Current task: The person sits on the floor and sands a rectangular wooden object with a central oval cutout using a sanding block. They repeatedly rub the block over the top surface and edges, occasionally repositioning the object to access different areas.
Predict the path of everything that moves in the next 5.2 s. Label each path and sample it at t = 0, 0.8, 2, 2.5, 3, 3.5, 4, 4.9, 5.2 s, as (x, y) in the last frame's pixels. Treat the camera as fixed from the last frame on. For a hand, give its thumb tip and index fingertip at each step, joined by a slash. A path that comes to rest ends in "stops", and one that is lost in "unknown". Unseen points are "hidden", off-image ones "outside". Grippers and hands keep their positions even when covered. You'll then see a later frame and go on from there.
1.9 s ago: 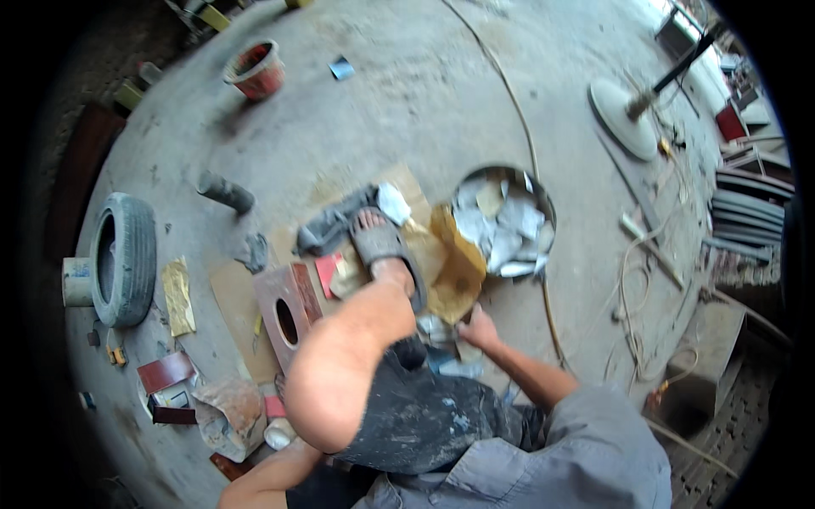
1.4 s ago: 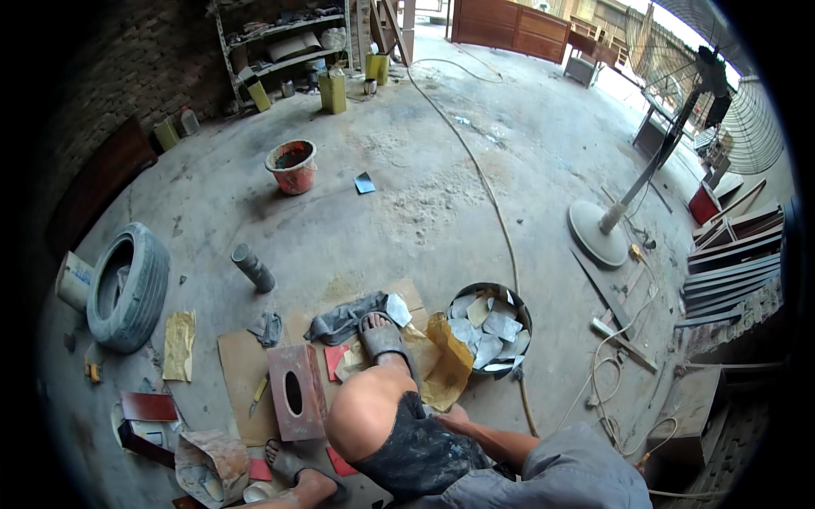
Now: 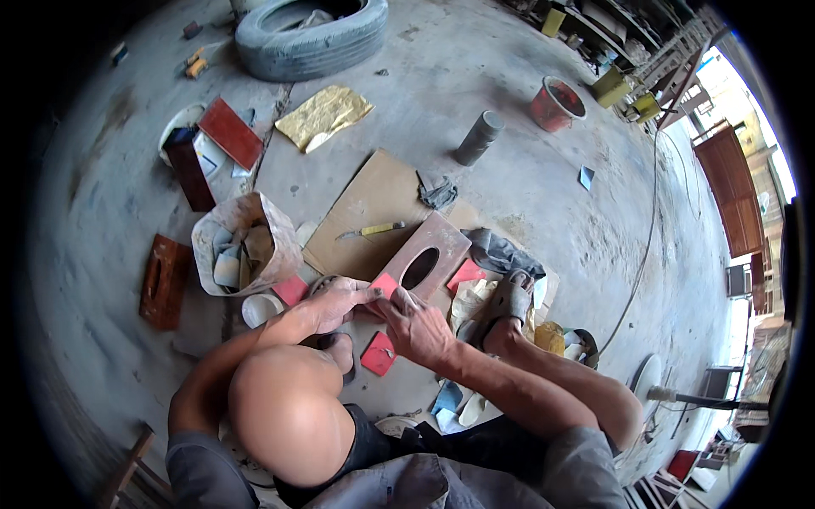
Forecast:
red and grey sanding block: (385, 288) (467, 238) (451, 218) (458, 230) (466, 237) (464, 251) (442, 288) (399, 305) (395, 299)
left hand: (376, 287)/(387, 297) (397, 287)/(389, 262) (395, 287)/(388, 263) (393, 288)/(387, 263) (394, 288)/(387, 263) (393, 286)/(386, 264) (394, 287)/(386, 265) (398, 280)/(392, 261) (390, 274)/(393, 266)
right hand: (390, 323)/(373, 295) (468, 258)/(464, 233) (443, 246)/(436, 220) (449, 261)/(439, 235) (463, 264)/(453, 240) (464, 277)/(455, 250) (447, 317)/(433, 291) (419, 328)/(397, 307) (418, 318)/(395, 300)

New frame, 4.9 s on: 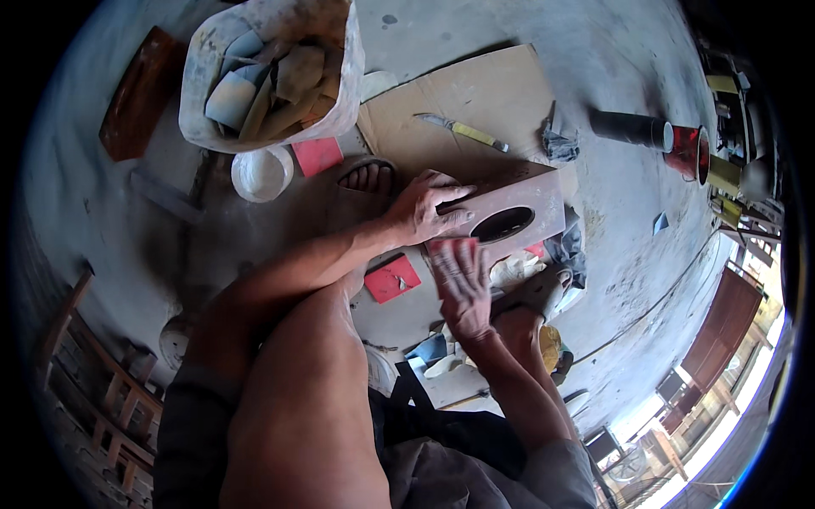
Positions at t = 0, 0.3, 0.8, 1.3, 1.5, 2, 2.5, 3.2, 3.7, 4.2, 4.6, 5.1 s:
red and grey sanding block: (455, 252) (456, 244) (479, 226) (444, 226) (553, 188) (548, 222) (542, 229) (561, 227) (529, 229) (491, 227) (482, 236) (536, 234)
left hand: (465, 216)/(470, 187) (462, 204)/(466, 192) (418, 247)/(436, 197) (426, 249)/(432, 202) (430, 245)/(433, 203) (469, 229)/(472, 181) (483, 229)/(484, 182) (481, 232)/(485, 184) (476, 225)/(481, 181) (474, 210)/(481, 184) stops
right hand: (454, 280)/(446, 246) (460, 270)/(450, 238) (467, 251)/(463, 216) (445, 257)/(439, 221) (528, 217)/(526, 181) (542, 244)/(536, 220) (527, 264)/(514, 234) (551, 245)/(547, 219) (519, 233)/(524, 216) (491, 228)/(488, 223) (477, 245)/(482, 230) (525, 259)/(524, 229)

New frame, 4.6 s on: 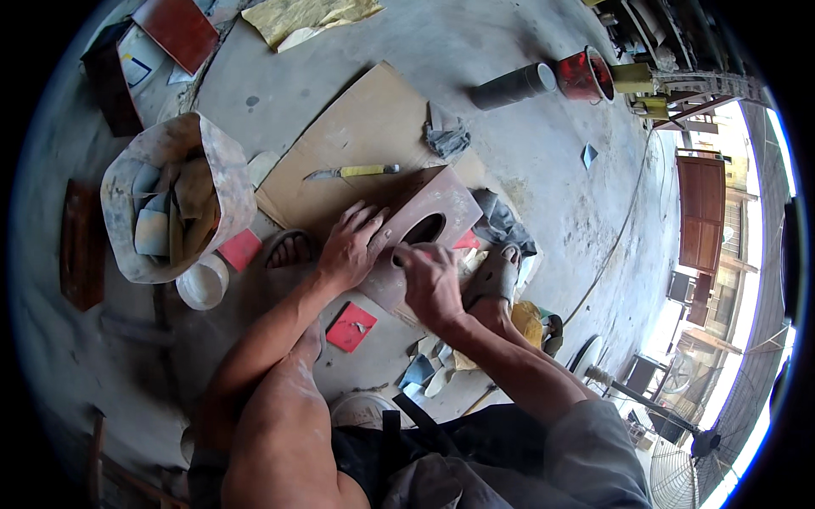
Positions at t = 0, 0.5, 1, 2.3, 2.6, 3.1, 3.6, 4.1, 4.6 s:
red and grey sanding block: (405, 256) (455, 230) (468, 221) (444, 220) (445, 220) (451, 218) (440, 253) (398, 264) (429, 238)
right hand: (404, 266)/(402, 251) (456, 257)/(440, 232) (462, 245)/(446, 218) (464, 225)/(436, 225) (464, 226)/(435, 226) (472, 231)/(440, 222) (442, 269)/(424, 243) (391, 265)/(407, 247) (426, 246)/(432, 220)

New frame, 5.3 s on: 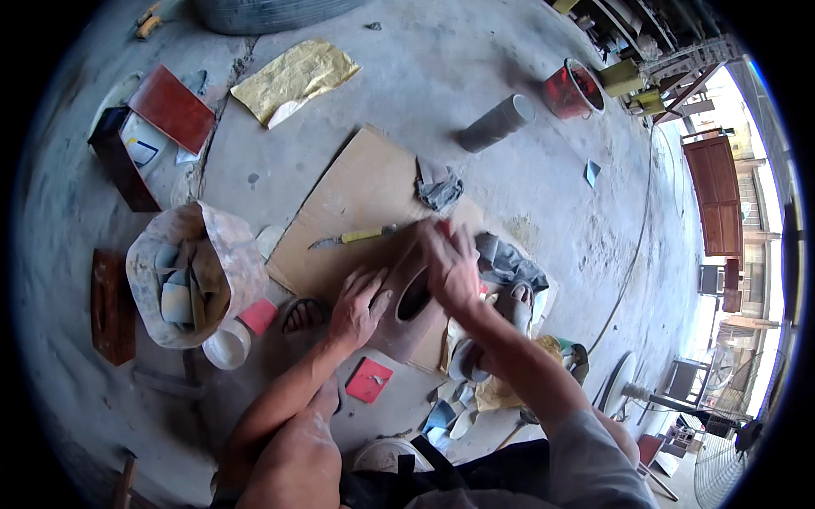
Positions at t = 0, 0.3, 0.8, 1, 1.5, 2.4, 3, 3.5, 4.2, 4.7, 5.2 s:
wooden box with oval cutout: (413, 290) (414, 291) (417, 289) (418, 287) (419, 287) (420, 288) (415, 294) (419, 288) (433, 287) (420, 290) (411, 287)
red and grey sanding block: (443, 234) (460, 239) (468, 241) (477, 244) (437, 307) (459, 301) (452, 267) (387, 333) (422, 379) stops
small grey rag: (441, 192) (441, 192) (441, 192) (441, 192) (441, 192) (441, 192) (441, 192) (441, 192) (441, 192) (453, 181) (452, 231)
left hand: (390, 297)/(384, 271) (387, 296)/(381, 273) (390, 296)/(385, 272) (391, 294)/(386, 271) (392, 294)/(386, 270) (397, 291)/(390, 269) (371, 276)/(392, 276) (343, 278)/(378, 285) (393, 301)/(389, 284) (385, 306)/(380, 289) (372, 335)/(358, 303)
right hand: (428, 255)/(424, 228) (444, 260)/(442, 226) (453, 269)/(444, 238) (470, 271)/(459, 237) (445, 332)/(421, 307) (447, 331)/(432, 305) (433, 315)/(411, 286) (390, 366)/(360, 351) (482, 204)/(496, 205) (458, 177)/(469, 172) (475, 232)/(463, 212)

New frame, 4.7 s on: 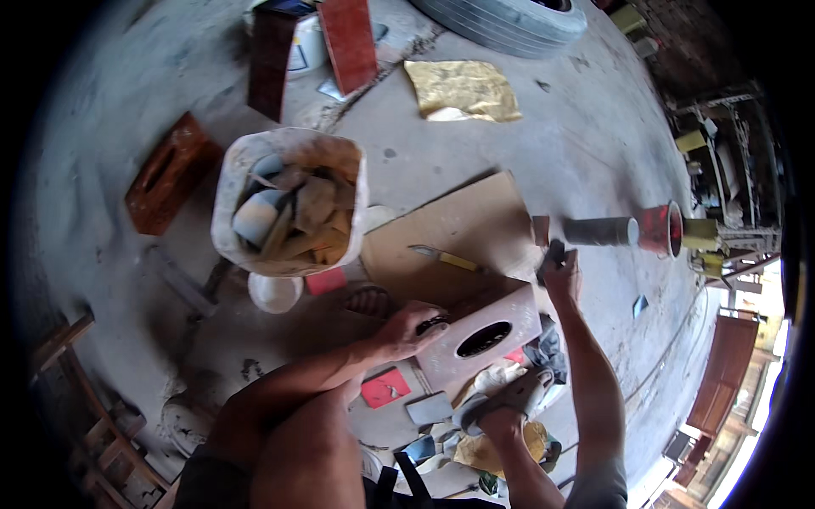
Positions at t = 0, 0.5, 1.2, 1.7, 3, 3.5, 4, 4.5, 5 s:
small grey rag: (553, 258) (545, 303) (511, 312) (493, 312) (530, 308) (533, 329) (539, 330) (445, 382) (494, 359)
left hand: (441, 331)/(444, 314) (419, 350)/(424, 316) (415, 345)/(418, 321) (415, 345)/(418, 321) (414, 345)/(418, 320) (411, 344)/(414, 319) (416, 343)/(420, 319) stops
right hand: (550, 255)/(559, 255) (546, 309)/(546, 288) (494, 319)/(512, 289) (474, 328)/(483, 299) (510, 317)/(523, 289) (511, 340)/(524, 312) (510, 343)/(527, 317) (438, 395)/(439, 368) (478, 372)/(484, 343)

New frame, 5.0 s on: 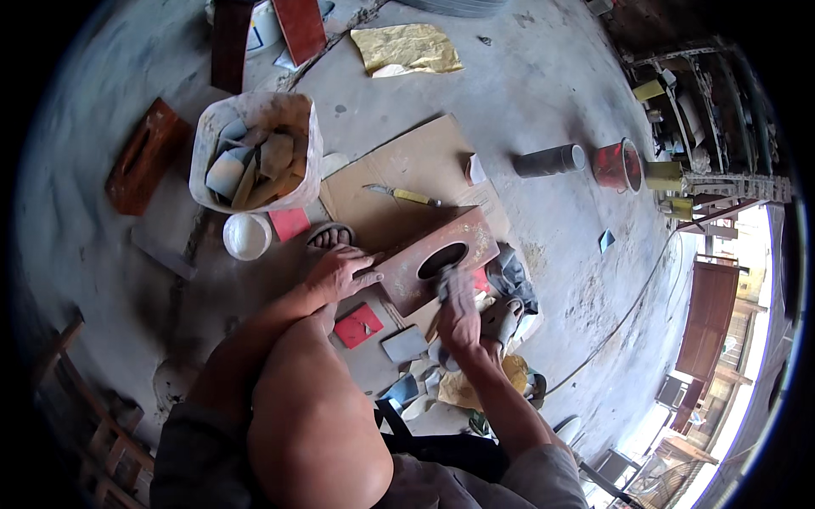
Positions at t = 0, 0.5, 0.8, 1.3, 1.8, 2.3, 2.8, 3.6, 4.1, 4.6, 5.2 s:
small grey rag: (451, 281) (406, 282) (398, 276) (424, 258) (407, 274) (392, 308) (421, 262) (433, 272) (411, 275) (421, 283) (475, 248)
left hand: (379, 278)/(374, 259) (375, 279)/(373, 259) (373, 289)/(381, 255) (371, 286)/(382, 255) (369, 284)/(379, 255) (368, 282)/(378, 255) (373, 283)/(393, 259) (368, 286)/(387, 263) (362, 285)/(380, 261) (375, 286)/(393, 264) (375, 286)/(392, 261)
right hand: (442, 305)/(443, 275) (410, 297)/(409, 268) (405, 291)/(398, 262) (415, 277)/(417, 247) (402, 294)/(406, 263) (388, 327)/(390, 295) (406, 282)/(425, 254) (433, 296)/(435, 265) (414, 294)/(410, 271) (423, 302)/(422, 276) (472, 256)/(474, 239)

